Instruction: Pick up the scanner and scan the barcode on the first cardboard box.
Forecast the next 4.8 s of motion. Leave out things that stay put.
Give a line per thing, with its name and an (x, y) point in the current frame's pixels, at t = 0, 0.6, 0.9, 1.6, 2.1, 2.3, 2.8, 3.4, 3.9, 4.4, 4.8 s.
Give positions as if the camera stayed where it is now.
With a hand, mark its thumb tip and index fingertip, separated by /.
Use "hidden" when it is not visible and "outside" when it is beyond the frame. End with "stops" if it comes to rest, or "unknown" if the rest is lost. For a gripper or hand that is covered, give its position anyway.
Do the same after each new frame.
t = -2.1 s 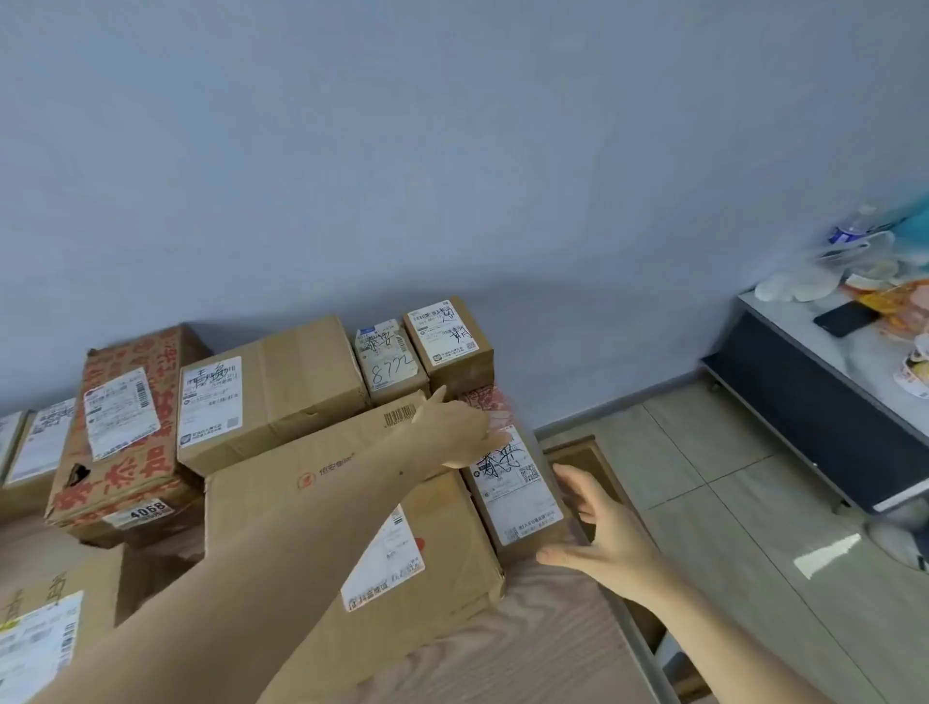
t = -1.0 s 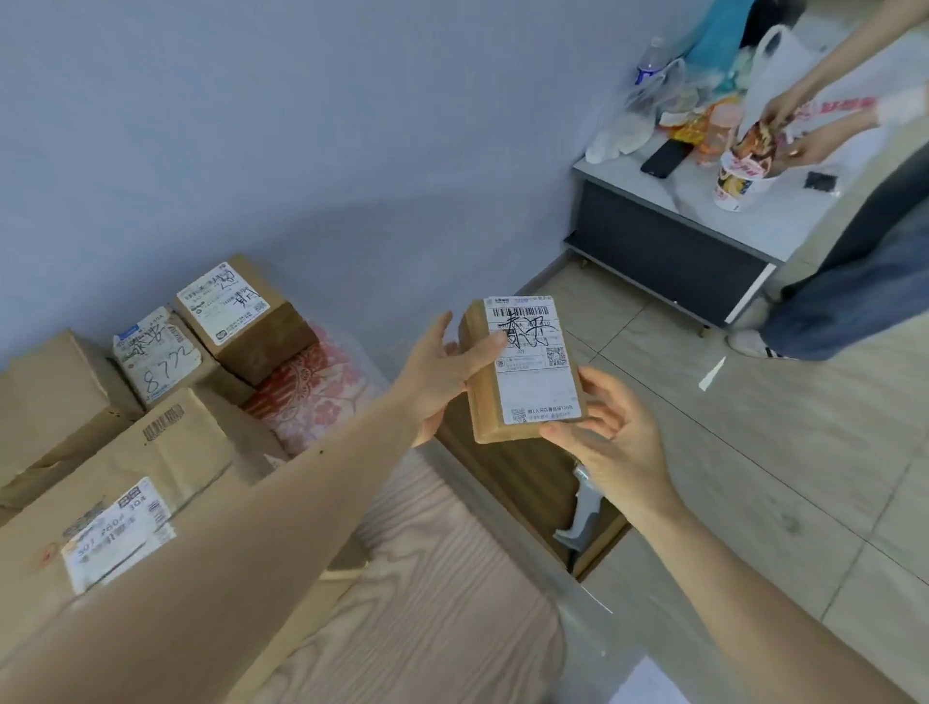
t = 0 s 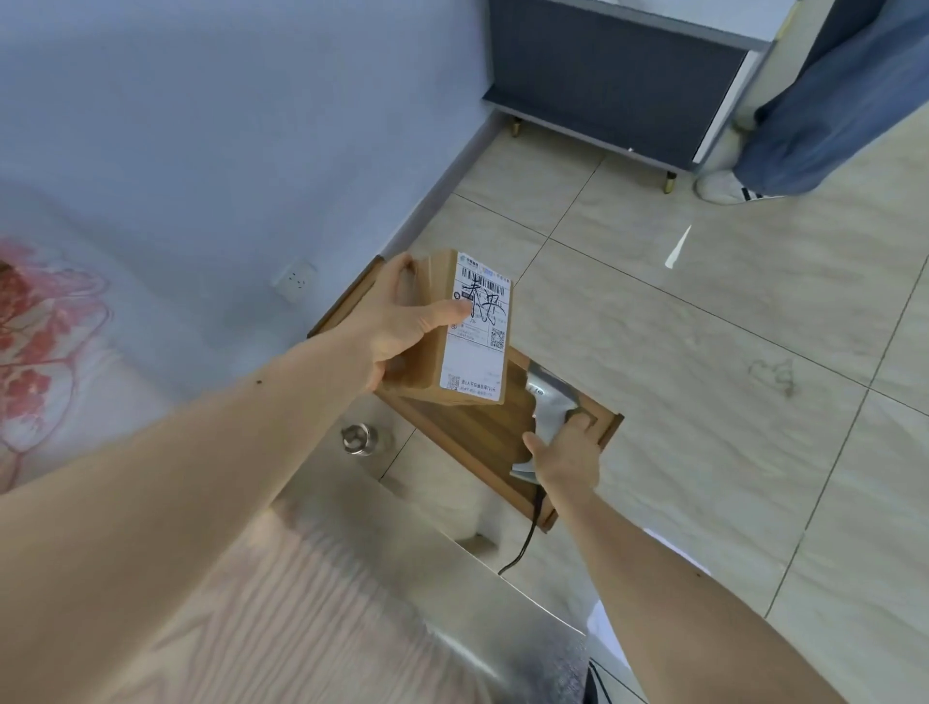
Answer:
small cardboard box with scribbled label: (454, 328) (449, 297) (393, 304) hidden hidden hidden hidden hidden hidden hidden hidden
grey corded barcode scanner: (547, 417) (576, 414) (636, 439) hidden hidden hidden hidden hidden hidden hidden hidden
left hand: (474, 310)/(417, 265) (467, 272)/(395, 229) (394, 268)/(310, 224) unknown
right hand: (527, 434)/(567, 429) (562, 448)/(587, 429) (596, 492)/(607, 471) unknown

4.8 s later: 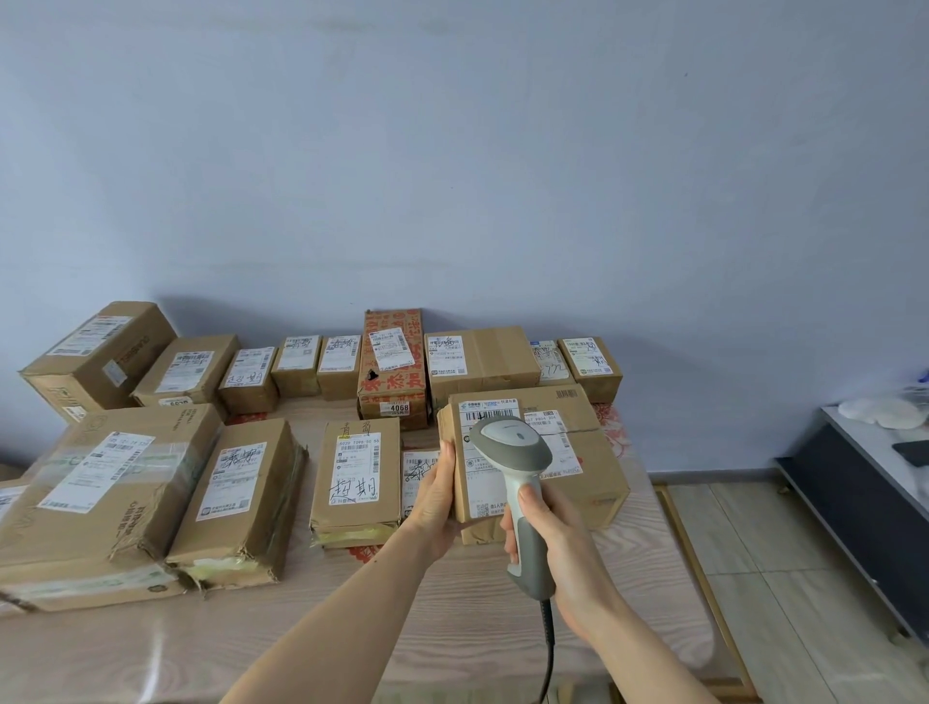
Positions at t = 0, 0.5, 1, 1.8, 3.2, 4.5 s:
small cardboard box with scribbled label: (479, 460) (474, 459) (357, 459) outside hidden hidden
grey corded barcode scanner: (521, 483) (517, 478) (446, 432) outside hidden hidden
left hand: (450, 433)/(484, 454) (450, 432)/(478, 455) (303, 443)/(353, 444) outside unknown
right hand: (515, 482)/(504, 506) (508, 477)/(499, 499) (394, 498)/(427, 452) outside unknown

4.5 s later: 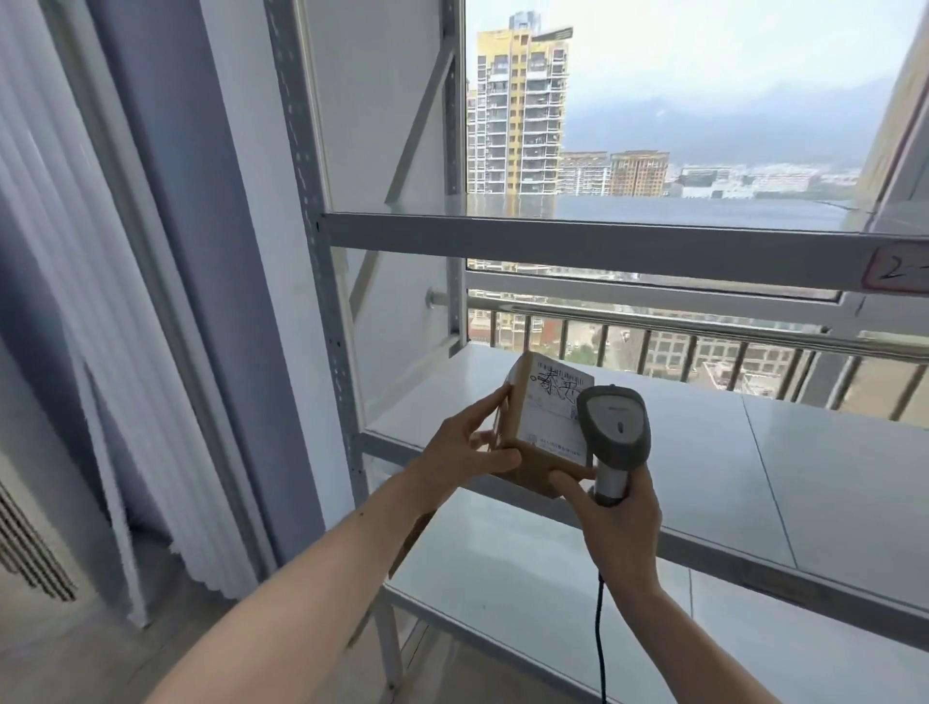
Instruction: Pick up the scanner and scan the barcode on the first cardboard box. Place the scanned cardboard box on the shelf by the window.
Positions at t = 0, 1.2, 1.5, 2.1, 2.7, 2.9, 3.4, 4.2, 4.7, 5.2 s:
small cardboard box with scribbled label: (547, 422) (370, 154) (393, 162) (411, 178) (398, 177) (390, 176) (390, 177) hidden hidden hidden
grey corded barcode scanner: (614, 446) (432, 123) (441, 123) (441, 137) (444, 140) (467, 137) (658, 143) hidden hidden hidden
left hand: (528, 453)/(516, 386) (369, 179)/(364, 144) (390, 180)/(382, 155) (412, 194)/(412, 178) (405, 176)/(389, 173) (398, 153)/(383, 150) (574, 176)/(569, 178) unknown
right hand: (552, 476)/(595, 446) (382, 156)/(430, 156) (406, 168)/(444, 159) (422, 178)/(438, 167) (420, 176)/(445, 162) (434, 175)/(470, 165) (589, 183)/(653, 180) unknown

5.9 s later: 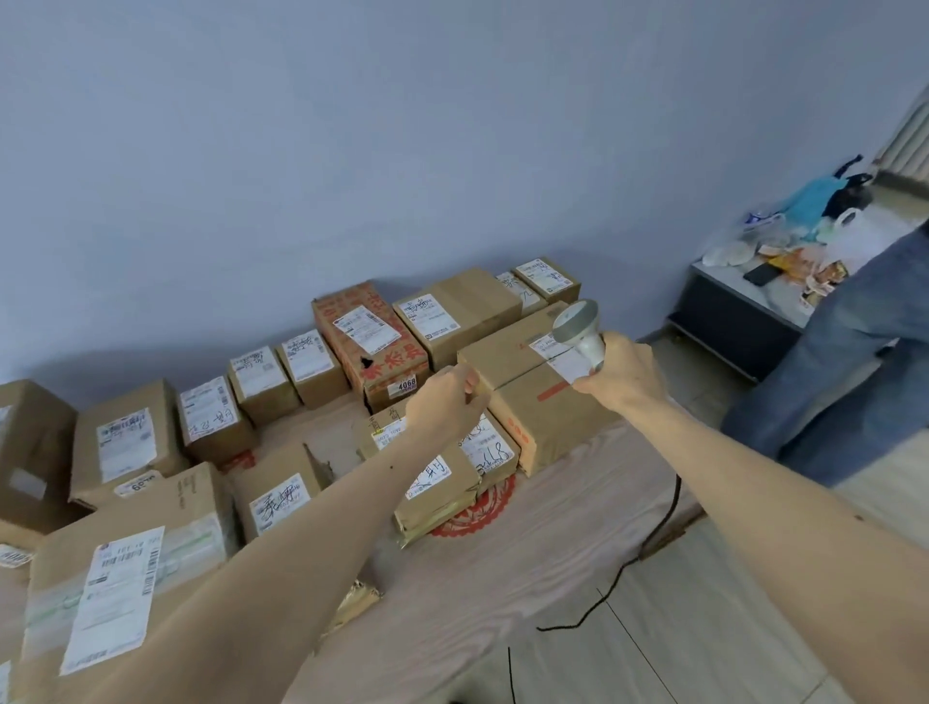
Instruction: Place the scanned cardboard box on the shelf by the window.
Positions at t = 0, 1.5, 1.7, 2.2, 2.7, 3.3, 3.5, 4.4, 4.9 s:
grey corded barcode scanner: (582, 335) (636, 341) (640, 349) (649, 343) (656, 316) (647, 292) (642, 294) (625, 313) (618, 313)
large flat cardboard box with red stripe: (537, 380) (593, 395) (595, 398) (601, 386) (600, 357) (583, 335) (576, 332) (552, 320) (550, 319)
left hand: (484, 391)/(474, 386) (563, 419)/(520, 414) (568, 417)/(524, 429) (579, 394)/(531, 402) (567, 364)/(514, 357) (550, 349)/(491, 349) (545, 345)/(490, 342) (524, 329)/(473, 328) (519, 333)/(468, 329)
right hand: (571, 383)/(592, 356) (634, 378)/(646, 356) (638, 387)/(650, 364) (645, 384)/(654, 361) (647, 364)/(662, 341) (637, 338)/(653, 316) (630, 337)/(649, 316) (624, 314)/(614, 335) (618, 309)/(606, 332)

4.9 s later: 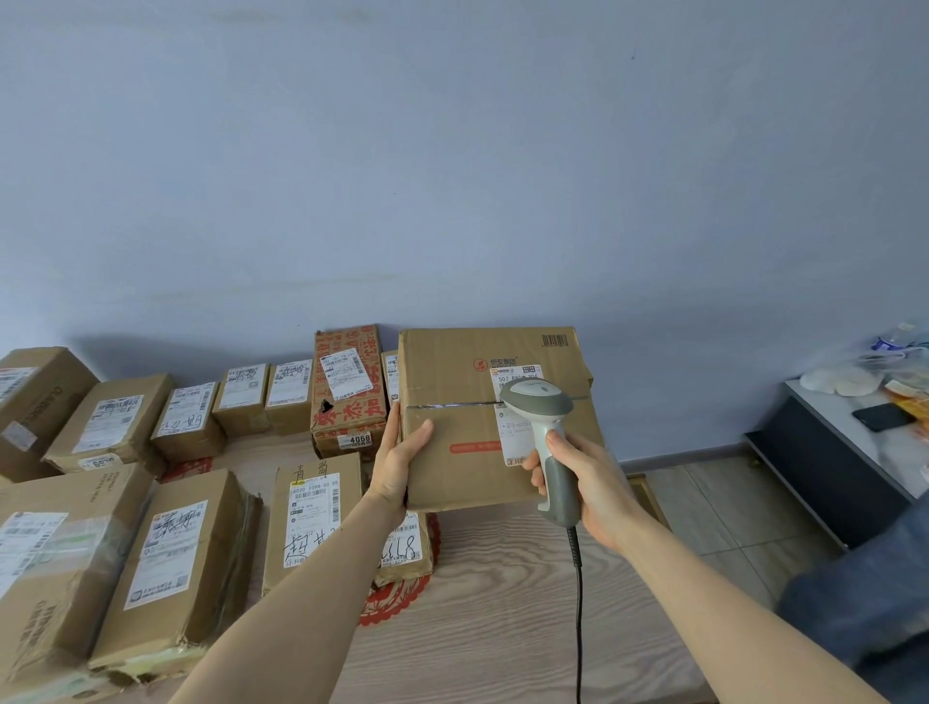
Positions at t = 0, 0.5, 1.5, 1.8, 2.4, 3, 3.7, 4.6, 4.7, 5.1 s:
grey corded barcode scanner: (546, 437) (543, 429) (306, 394) (55, 468) hidden hidden hidden hidden hidden hidden
large flat cardboard box with red stripe: (496, 417) (488, 416) (108, 449) outside hidden hidden hidden hidden hidden hidden
left hand: (437, 426)/(407, 404) (429, 424)/(399, 402) outside outside unknown
right hand: (545, 433)/(528, 456) (539, 427)/(524, 452) (251, 457)/(295, 428) outside/(53, 503) unknown

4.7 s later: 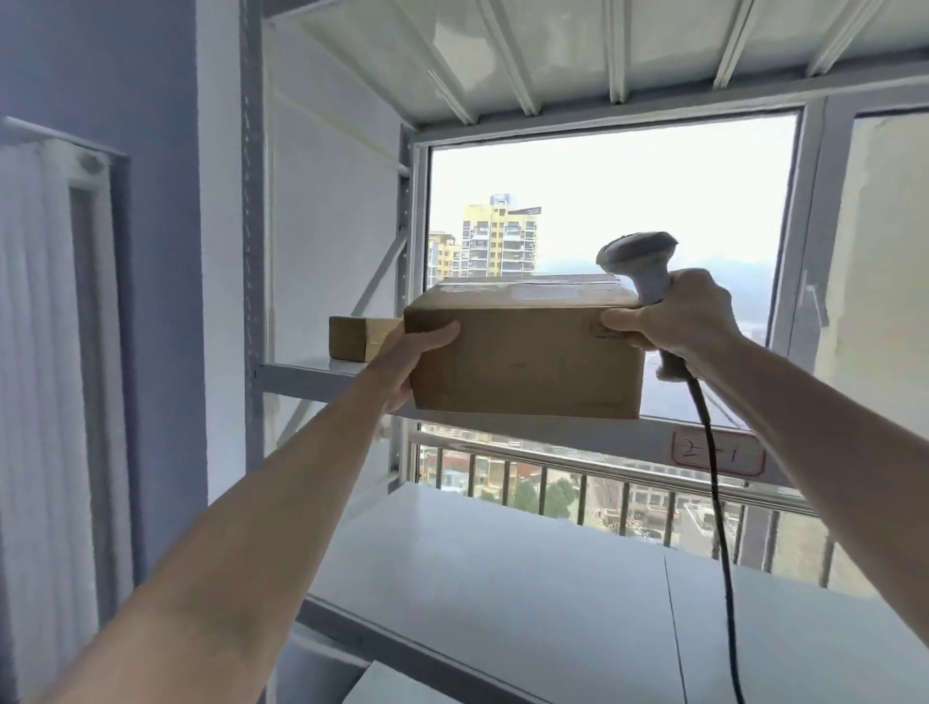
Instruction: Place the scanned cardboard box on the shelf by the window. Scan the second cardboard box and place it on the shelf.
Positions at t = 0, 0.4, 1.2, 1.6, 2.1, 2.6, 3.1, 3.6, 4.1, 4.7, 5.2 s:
grey corded barcode scanner: (647, 280) (553, 280) (508, 283) (507, 283) (512, 288) (627, 310) outside hidden hidden hidden hidden
large flat cardboard box with red stripe: (523, 348) (467, 341) (441, 335) (439, 335) (432, 334) (426, 336) hidden hidden hidden hidden hidden
left hand: (465, 333)/(455, 322) (432, 337)/(426, 313) (416, 328)/(402, 318) (416, 326)/(395, 320) (410, 332)/(369, 315) (559, 331)/(544, 322) outside unknown
right hand: (599, 313)/(634, 313) (526, 318)/(554, 308) (491, 317)/(510, 307) (487, 316)/(509, 309) (500, 323)/(516, 313) (583, 348)/(631, 331) outside unknown

